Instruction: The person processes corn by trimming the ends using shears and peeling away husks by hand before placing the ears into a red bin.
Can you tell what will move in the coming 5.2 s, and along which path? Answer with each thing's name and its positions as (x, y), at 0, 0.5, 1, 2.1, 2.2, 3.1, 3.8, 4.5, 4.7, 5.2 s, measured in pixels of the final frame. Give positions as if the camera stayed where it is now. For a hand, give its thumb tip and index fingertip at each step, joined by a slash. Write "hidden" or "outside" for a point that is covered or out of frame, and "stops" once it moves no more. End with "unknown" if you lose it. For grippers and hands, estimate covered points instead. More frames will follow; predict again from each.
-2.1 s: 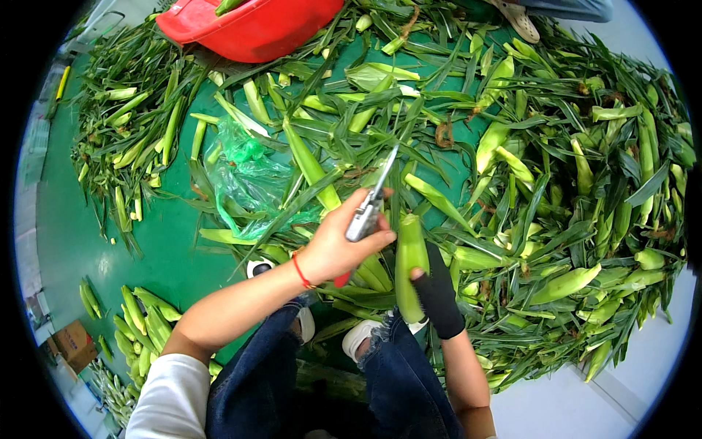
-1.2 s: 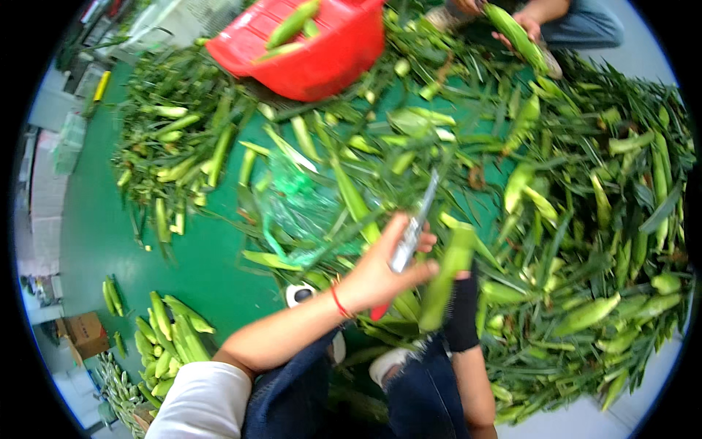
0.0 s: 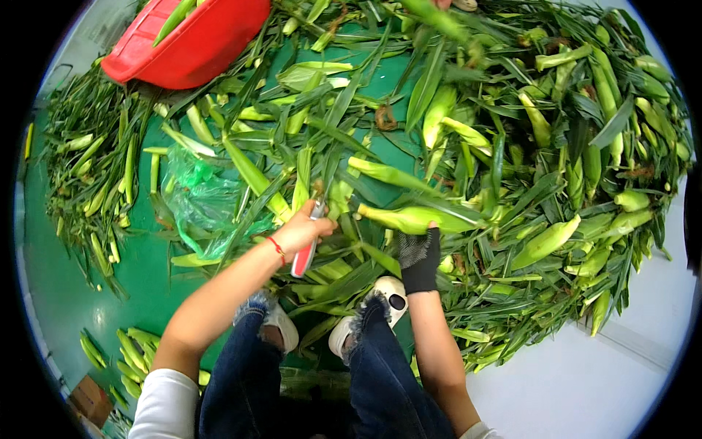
red-handled pruning shears: (310, 230) (343, 221) (330, 270) (342, 297) (329, 286) (347, 257) (321, 205) (333, 228) (296, 264) (226, 101)
leafy ear of corn: (417, 219) (421, 219) (418, 225) (441, 218) (430, 212) (373, 270) (327, 227) (362, 256) (362, 245) hidden
left hand: (337, 224)/(330, 214) (343, 255)/(333, 214) (351, 264)/(351, 248) (361, 283)/(364, 272) (349, 286)/(352, 271) (353, 272)/(362, 233) (344, 211)/(345, 181) (352, 258)/(342, 205) (313, 285)/(315, 234) (217, 73)/(239, 68)
right hand: (432, 227)/(426, 219) (450, 211)/(430, 194) (468, 216)/(447, 200) (446, 220)/(446, 197) (434, 222)/(438, 197) (413, 233)/(375, 239) (356, 248)/(384, 209) (371, 219)/(374, 182) (360, 217)/(383, 176) (530, 242)/(550, 249)

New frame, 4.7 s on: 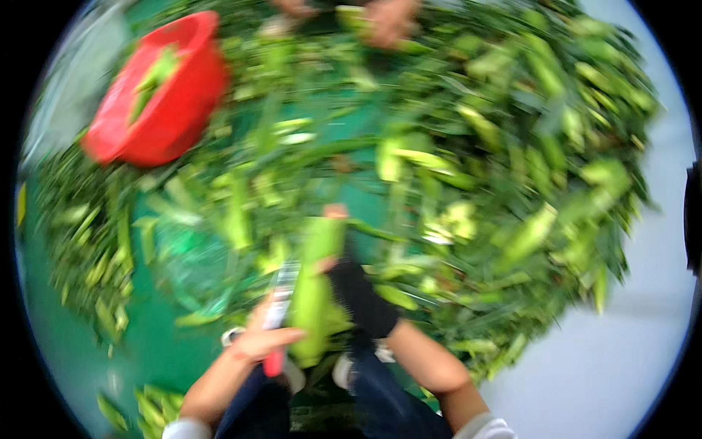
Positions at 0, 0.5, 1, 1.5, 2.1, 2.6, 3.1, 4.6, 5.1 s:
red-handled pruning shears: (280, 311) (195, 180) (312, 290) (320, 320) (325, 255) (280, 265) (288, 315) (280, 315) (312, 298)
plump pale green ear of corn: (529, 235) (537, 232) (362, 249) (410, 240) (367, 282) (358, 287) (328, 277) hidden hidden
left hand: (297, 327)/(293, 282) (183, 158)/(200, 148) (339, 305)/(336, 271) (332, 318)/(335, 292) (334, 279)/(333, 239) (286, 286)/(285, 263) (300, 326)/(303, 300) (302, 326)/(307, 307) (308, 317)/(316, 270)
right hand: (325, 262)/(342, 220) (508, 244)/(531, 244) (392, 259)/(402, 234) (409, 242)/(418, 227) (370, 308)/(373, 265) (373, 318)/(374, 275) (336, 303)/(352, 257) (402, 220)/(375, 217) (340, 292)/(355, 257)

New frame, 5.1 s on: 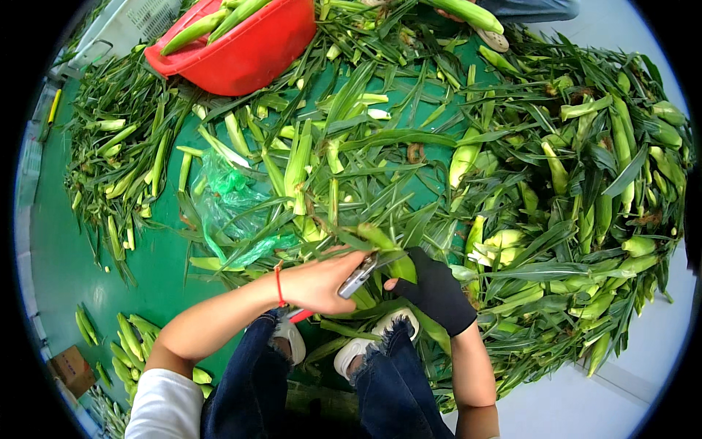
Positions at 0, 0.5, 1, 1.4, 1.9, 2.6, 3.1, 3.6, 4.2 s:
red-handled pruning shears: (354, 279) (360, 238) (345, 227) (342, 305) (337, 275) (329, 294) (240, 278) (242, 129) (337, 293)
green ear of corn with stalk: (401, 269) (388, 267) (384, 265) (448, 247) (455, 258) (428, 282) (303, 251) hidden hidden
left hand: (344, 298)/(367, 253) (379, 265)/(377, 230) (366, 242)/(367, 202) (358, 307)/(363, 275) (357, 286)/(353, 269) (351, 293)/(347, 276) (250, 292)/(265, 255) (223, 89)/(256, 91) (349, 281)/(353, 272)
right hand: (388, 282)/(408, 250) (384, 275)/(402, 253) (433, 237)/(388, 224) (505, 235)/(504, 227) (512, 247)/(498, 237) (475, 245)/(450, 239) (496, 243)/(489, 248) (508, 299)/(511, 296) (476, 277)/(497, 267)

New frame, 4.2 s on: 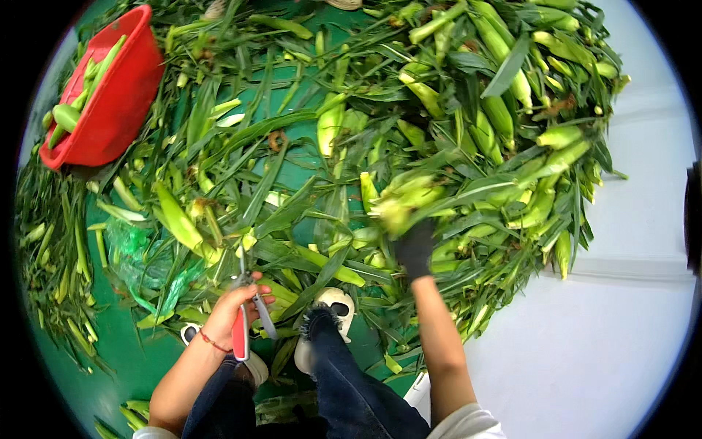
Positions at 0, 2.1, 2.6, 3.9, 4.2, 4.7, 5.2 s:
red-handled pruning shears: (247, 302) (266, 320) (274, 298) (263, 270) (207, 238) (262, 261) (190, 295)
pale green ear of corn: (408, 205) (346, 228) (340, 234) (302, 262) (318, 281) (306, 259) (207, 268)
left hand: (249, 287)/(255, 277) (273, 317)/(279, 293) (283, 318)/(279, 274) (254, 292)/(250, 252) (216, 261)/(207, 239) (265, 285)/(251, 231) (203, 289)/(208, 267)
right hand: (389, 234)/(406, 216) (389, 211)/(364, 205) (360, 224)/(332, 221) (303, 286)/(315, 248) (321, 271)/(312, 258) (301, 284)/(316, 247) (268, 307)/(268, 256)

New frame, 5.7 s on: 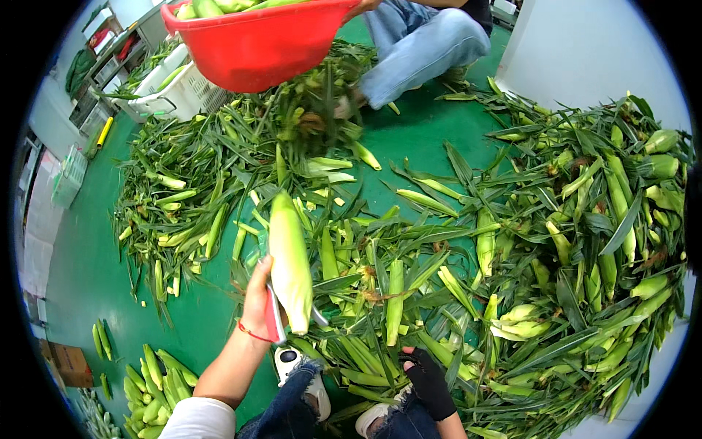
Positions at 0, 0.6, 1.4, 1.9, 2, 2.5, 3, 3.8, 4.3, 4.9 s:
red-handled pruning shears: (276, 307) (285, 344) (262, 276) (285, 306) (295, 316) (373, 346) (237, 318) (373, 341) (383, 354) (387, 359)
pale green ear of corn: (290, 261) (308, 306) hidden hidden hidden hidden hidden hidden hidden hidden
long pale green ear of corn: (621, 212) (621, 212) (626, 212) (599, 211) (586, 217) (415, 325) (248, 267) hidden hidden hidden
green ear of corn with brown silk: hidden hidden hidden hidden hidden (543, 309) (522, 301) (428, 334) (436, 349) (444, 337)
left hand: (265, 254)/(296, 255) (289, 316)/(313, 309) (258, 244)/(269, 245) (283, 281)/(291, 286) (298, 291)/(305, 293) (387, 366)/(384, 338) (255, 305)/(255, 278) (393, 359)/(395, 334) (384, 371)/(391, 351) (406, 370)/(403, 351)
right hand: (408, 365)/(407, 351) (399, 369)/(400, 353) (600, 261)/(626, 245) (586, 242)/(602, 234) (573, 242)/(590, 233) (405, 344)/(402, 333) (537, 320)/(551, 299) (460, 338)/(470, 317) (462, 340)/(443, 326) (458, 335)/(454, 324)

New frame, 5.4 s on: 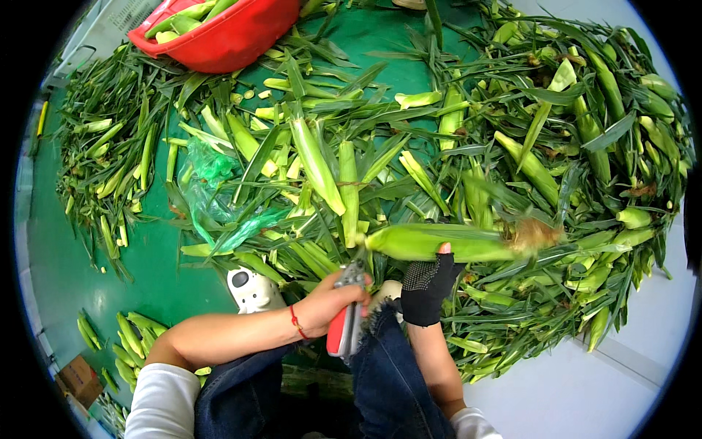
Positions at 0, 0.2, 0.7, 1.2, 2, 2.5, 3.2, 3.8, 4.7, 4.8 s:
red-handled pruning shears: (350, 305) (342, 288) (329, 256) (331, 261) (255, 240) (248, 109) (297, 239) (317, 262) (333, 248) (338, 235)
green ear of corn with brown silk: (444, 243) (431, 246) (392, 256) (386, 250) (296, 203) hidden hidden hidden hidden hidden
green ear of corn with loose husk: (478, 201) (478, 201) (478, 201) (478, 201) (478, 201) (484, 193) (328, 214) (362, 219) (373, 239) (368, 218)
left hand: (363, 297)/(370, 282) (353, 301)/(363, 265) (336, 265)/(348, 223) (329, 270)/(339, 242) (279, 242)/(293, 211) (251, 81)/(267, 78) (326, 252)/(318, 212) (337, 287)/(329, 240) (357, 271)/(337, 230) (368, 256)/(345, 220)
right hand: (444, 245)/(451, 230) (451, 237)/(432, 227) (394, 266)/(411, 239) (403, 285)/(420, 248) (376, 271)/(370, 238) (471, 223)/(487, 213) (377, 260)/(375, 241) (366, 235)/(369, 214) (396, 218)/(388, 226) (411, 211)/(392, 222)

